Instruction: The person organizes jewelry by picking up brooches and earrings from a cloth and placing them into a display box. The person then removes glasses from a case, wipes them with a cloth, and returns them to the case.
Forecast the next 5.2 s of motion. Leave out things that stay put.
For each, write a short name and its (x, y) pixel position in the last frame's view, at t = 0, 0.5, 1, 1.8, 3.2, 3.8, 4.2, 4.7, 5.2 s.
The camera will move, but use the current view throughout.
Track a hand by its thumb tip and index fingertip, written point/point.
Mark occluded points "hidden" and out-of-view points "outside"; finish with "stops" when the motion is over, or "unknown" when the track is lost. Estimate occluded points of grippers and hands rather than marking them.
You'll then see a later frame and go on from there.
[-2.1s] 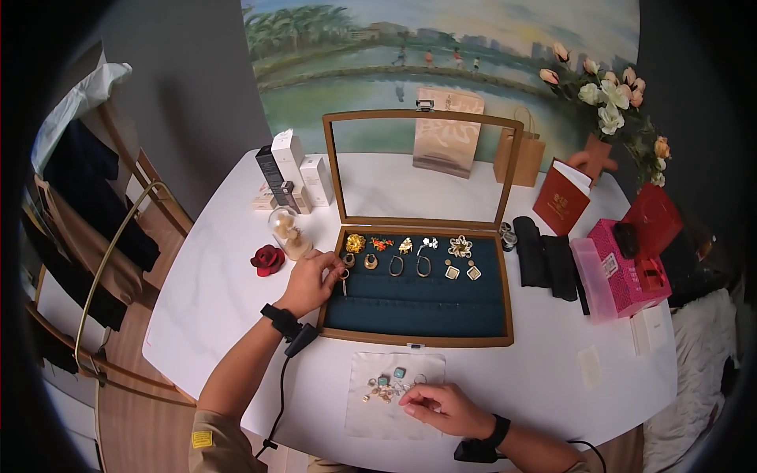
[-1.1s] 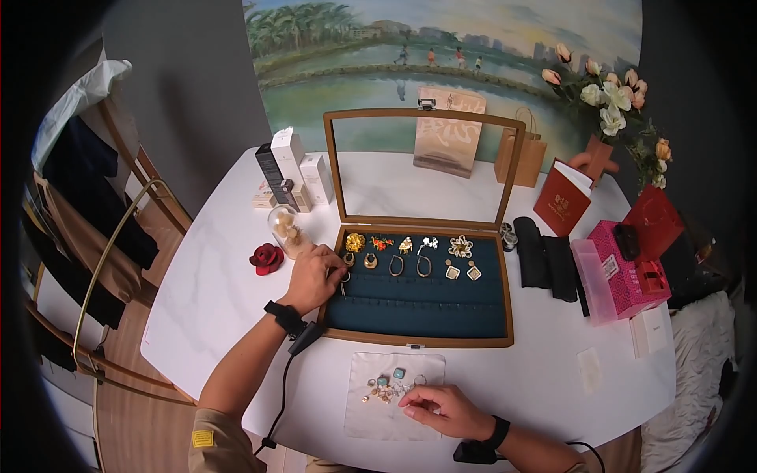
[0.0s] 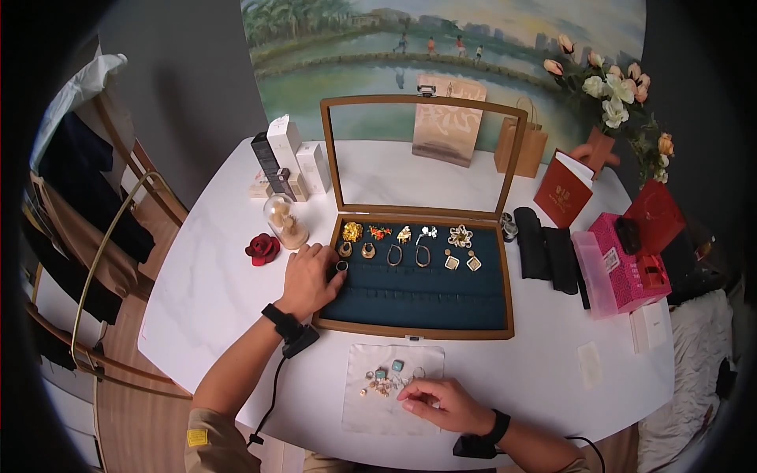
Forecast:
gold hoop earring with bar pendant: (419, 374) (419, 374) (419, 374) hidden (431, 384) (429, 384) (431, 382) (431, 386) (430, 389)
left hand: (338, 272)/(333, 263) (392, 377)/(392, 364) (415, 385)/(409, 369) (425, 373)/(428, 370) (422, 383)/(425, 374) (418, 379)/(418, 375) (421, 385)/(422, 381) stops
right hand: (406, 405)/(401, 400) (435, 373)/(430, 373) (436, 369)/(431, 368) (432, 372)/(428, 367) (434, 380)/(435, 386) (433, 385)/(434, 387) (433, 380)/(435, 384) stops

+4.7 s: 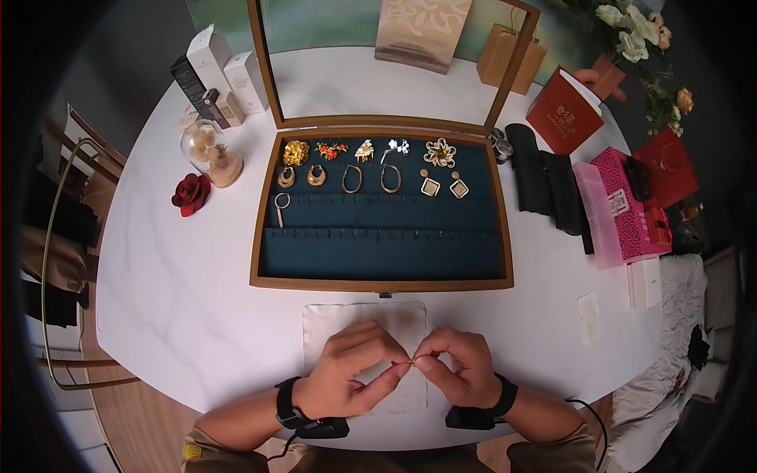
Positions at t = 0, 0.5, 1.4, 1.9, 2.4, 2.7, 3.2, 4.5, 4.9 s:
gold hoop earring with bar pendant: (413, 361) (412, 367) (409, 359) (409, 367) (409, 369) (409, 368) (408, 362) (405, 352) (298, 223)
left hand: (402, 367)/(401, 364) (401, 368)/(404, 364) (395, 362)/(398, 357) (396, 367)/(396, 362) (399, 371)/(399, 364) (399, 370)/(398, 365) (397, 367)/(397, 360) (387, 351)/(388, 345) (282, 228)/(280, 224)
right hand: (419, 361)/(417, 359) (417, 360)/(419, 359) (411, 364)/(415, 358) (408, 369)/(413, 365) (409, 369)/(410, 366) (409, 371)/(410, 368) (410, 364)/(411, 360) (402, 369)/(399, 358) (400, 368)/(394, 355)

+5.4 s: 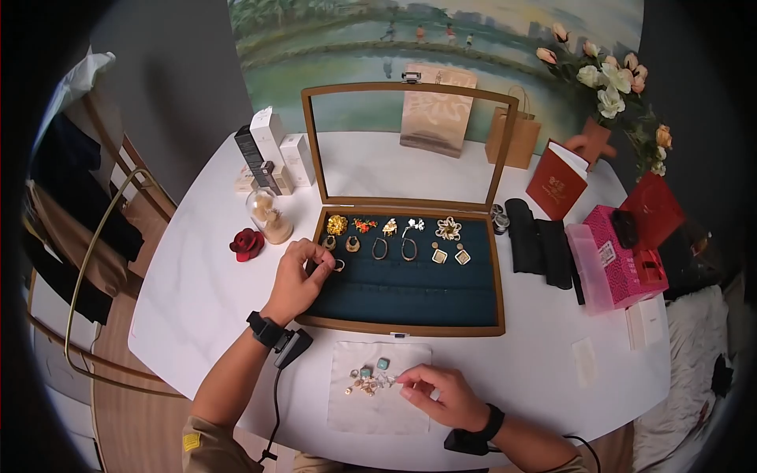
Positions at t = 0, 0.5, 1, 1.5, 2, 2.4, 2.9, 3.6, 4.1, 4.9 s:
left hand: (327, 266)/(328, 264) (334, 263)/(335, 260) (334, 259)/(335, 256) (339, 257)/(339, 253) (316, 246)/(320, 238) (299, 272)/(310, 257) (325, 364)/(345, 355) (347, 370)/(359, 352) (359, 375)/(362, 362) (372, 385)/(375, 350)
right hand: (404, 391)/(401, 383) (402, 392)/(401, 383) (401, 394)/(400, 384) (402, 394)/(400, 385) (402, 394)/(400, 385) (436, 381)/(398, 389) (435, 374)/(404, 391) (407, 386)/(402, 377) (403, 385)/(399, 374) (381, 384)/(381, 368)

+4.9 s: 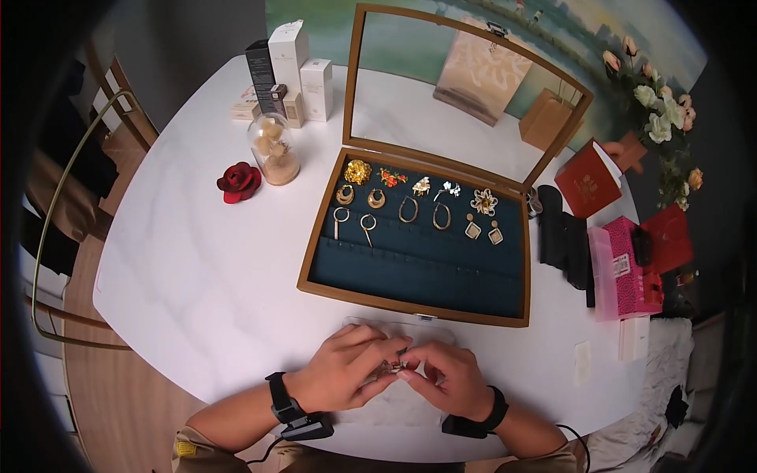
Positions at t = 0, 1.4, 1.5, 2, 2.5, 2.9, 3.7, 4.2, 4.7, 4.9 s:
turquoise square earring: (399, 361) (390, 352) (387, 351) (410, 259) (399, 232) stops
left hand: (393, 377)/(406, 339) (386, 371)/(391, 343) (381, 367)/(386, 339) (374, 356)/(376, 321) (375, 356)/(376, 326) (378, 356)/(377, 328) (338, 348)/(370, 332) (374, 338)/(379, 331) (385, 362)/(382, 357) (381, 367)/(379, 361)
right hand: (402, 375)/(404, 357) (396, 377)/(393, 361) (392, 374)/(388, 358) (413, 270)/(411, 255) (401, 237)/(405, 225) (404, 236)/(407, 221) (421, 327)/(421, 311) (404, 357)/(402, 343) (389, 372)/(393, 362) (388, 371)/(388, 358)

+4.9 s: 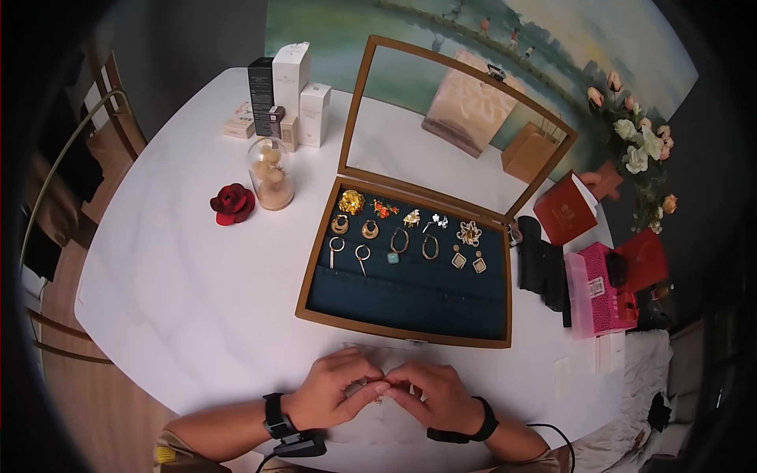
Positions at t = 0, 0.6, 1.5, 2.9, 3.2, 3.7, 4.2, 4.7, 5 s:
turquoise square earring: (390, 374) (387, 376) (386, 384) (388, 381) (407, 354) (421, 265) (423, 266) hidden hidden
right hand: (388, 392)/(387, 381) (395, 380)/(389, 372) (395, 390)/(394, 380) (391, 388)/(394, 376) (409, 364)/(414, 350) (427, 270)/(430, 259) (427, 274)/(430, 260) (399, 267)/(395, 252) (393, 265)/(402, 254)

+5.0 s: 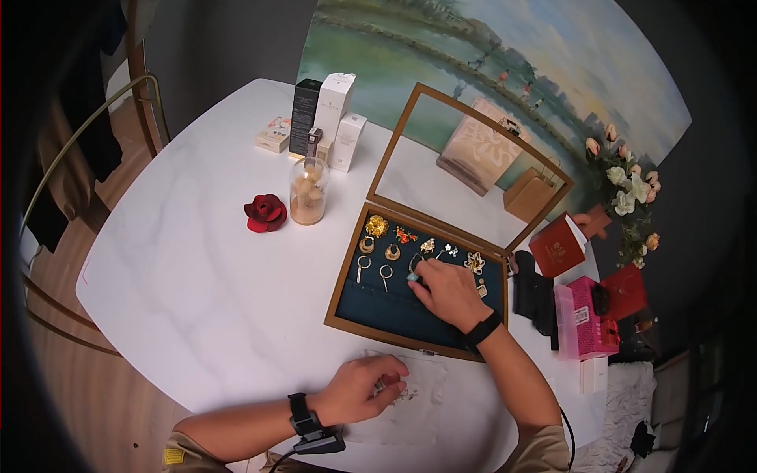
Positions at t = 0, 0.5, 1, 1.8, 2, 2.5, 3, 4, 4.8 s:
left hand: (402, 387)/(403, 375) (401, 387)/(402, 376) (402, 387)/(403, 375) (401, 387)/(402, 376) (400, 387)/(403, 376) (400, 385)/(401, 376) (368, 380)/(395, 373) (382, 399)/(390, 387) (371, 400)/(385, 384)
right hand: (413, 284)/(421, 276) (413, 288)/(418, 275) (417, 283)/(422, 272) (421, 286)/(424, 272) (445, 280)/(448, 273) (439, 292)/(442, 283) (453, 364)/(445, 352) (409, 398)/(412, 391) (421, 393)/(420, 386)

